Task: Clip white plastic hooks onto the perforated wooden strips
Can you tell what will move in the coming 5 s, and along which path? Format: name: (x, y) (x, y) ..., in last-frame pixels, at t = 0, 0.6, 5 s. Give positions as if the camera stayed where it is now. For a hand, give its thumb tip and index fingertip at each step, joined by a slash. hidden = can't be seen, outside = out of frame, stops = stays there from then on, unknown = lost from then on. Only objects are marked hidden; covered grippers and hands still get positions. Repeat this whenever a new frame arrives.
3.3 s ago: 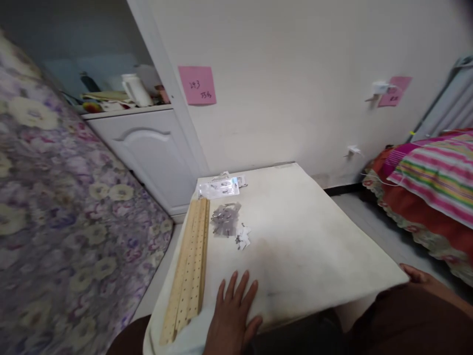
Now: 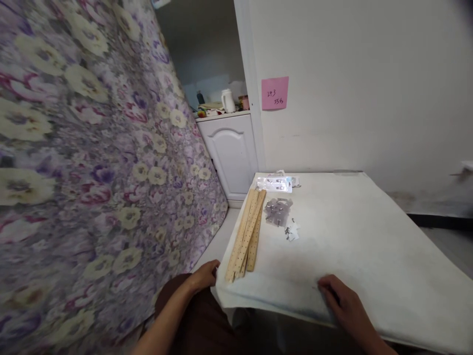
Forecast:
left hand: (216, 285)/(223, 274) (226, 272)/(226, 268) unknown
right hand: (323, 289)/(319, 288) (321, 286)/(318, 288) (315, 273)/(313, 280)

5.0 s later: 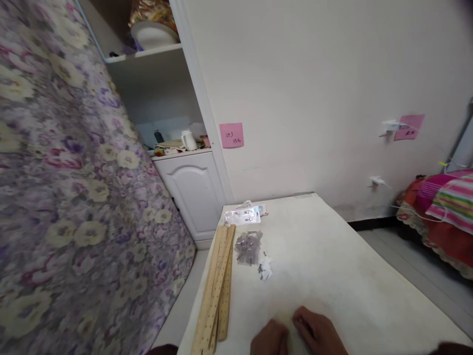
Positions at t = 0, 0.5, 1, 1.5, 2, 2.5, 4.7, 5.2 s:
right hand: (296, 320)/(296, 329) (296, 321)/(297, 330) (297, 322)/(297, 331) (297, 322)/(297, 330) (297, 322)/(297, 330) (297, 321)/(297, 330) (282, 243)/(270, 280) (289, 244)/(276, 279)

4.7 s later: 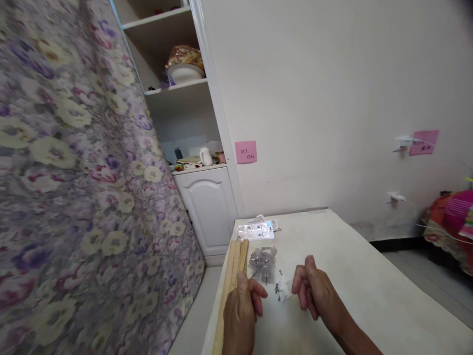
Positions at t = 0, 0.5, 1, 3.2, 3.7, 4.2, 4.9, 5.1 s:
perforated wooden strip: (241, 266) (241, 266) (241, 266) (335, 340) (334, 328) (334, 323) stops
left hand: (240, 275)/(265, 301) (247, 274)/(271, 301) (248, 278)/(264, 298) (307, 342)/(310, 345) (271, 332)/(267, 308) (270, 329)/(266, 306) (267, 327)/(265, 307) (267, 326)/(265, 308)

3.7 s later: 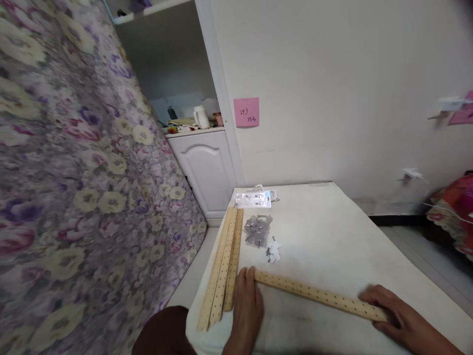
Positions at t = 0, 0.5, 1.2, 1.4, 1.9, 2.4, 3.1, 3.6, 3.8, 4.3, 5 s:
perforated wooden strip: (314, 294) (315, 290) (315, 287) (315, 288) (314, 287) (312, 288) (307, 287) (313, 289) (314, 288) (318, 286) (322, 288)
right hand: (376, 323)/(360, 306) (374, 313)/(362, 297) (376, 306)/(364, 291) (378, 307)/(367, 293) (376, 306)/(364, 293) (373, 309)/(362, 295) (295, 267)/(294, 267) (274, 261)/(272, 256) (275, 258)/(272, 254) (283, 249)/(278, 246) (287, 247)/(280, 244)

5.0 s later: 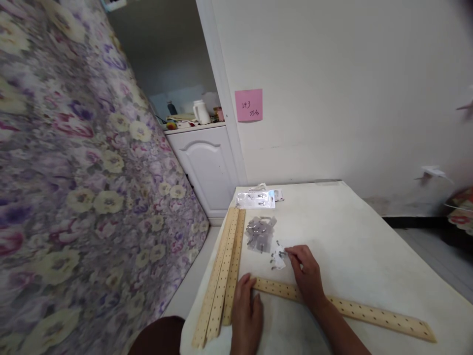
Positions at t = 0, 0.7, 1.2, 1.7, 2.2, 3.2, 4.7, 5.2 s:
perforated wooden strip: (334, 305) (336, 303) (336, 303) (336, 303) (336, 303) (333, 324) (307, 328) (302, 322)
white plastic hook: (283, 254) (283, 255) (280, 260) (273, 260) (280, 260) (255, 310) (250, 284) (250, 283)
white plastic hook: (286, 253) (289, 253) (288, 257) (292, 253) (287, 262) (282, 284) hidden hidden
left hand: (254, 297)/(254, 281) (284, 261)/(283, 253) (282, 263)/(279, 249) (276, 263)/(276, 250) (280, 262)/(281, 256) (252, 311)/(253, 302) (246, 295)/(249, 283) (246, 295)/(249, 283)
right hand: (293, 255)/(286, 252) (290, 254)/(287, 251) (287, 258)/(285, 256) (289, 253)/(290, 253) (285, 256)/(283, 256) (322, 322)/(318, 313) (259, 282)/(251, 278) (258, 281)/(250, 278)

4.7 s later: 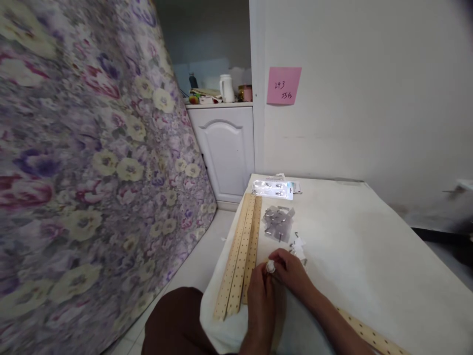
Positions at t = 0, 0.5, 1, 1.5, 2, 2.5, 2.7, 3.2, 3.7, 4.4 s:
perforated wooden strip: (341, 317) (336, 310) (334, 308) (335, 307) (334, 306) (334, 306) (335, 309) (340, 313) (337, 309) (334, 307)
left hand: (269, 275)/(270, 265) (268, 276)/(270, 265) (268, 275)/(271, 264) (269, 290)/(268, 273) (273, 291)/(272, 270) (271, 290)/(271, 270) (270, 291)/(271, 270) (272, 294)/(273, 272) (268, 299)/(269, 273) (270, 298)/(270, 272)

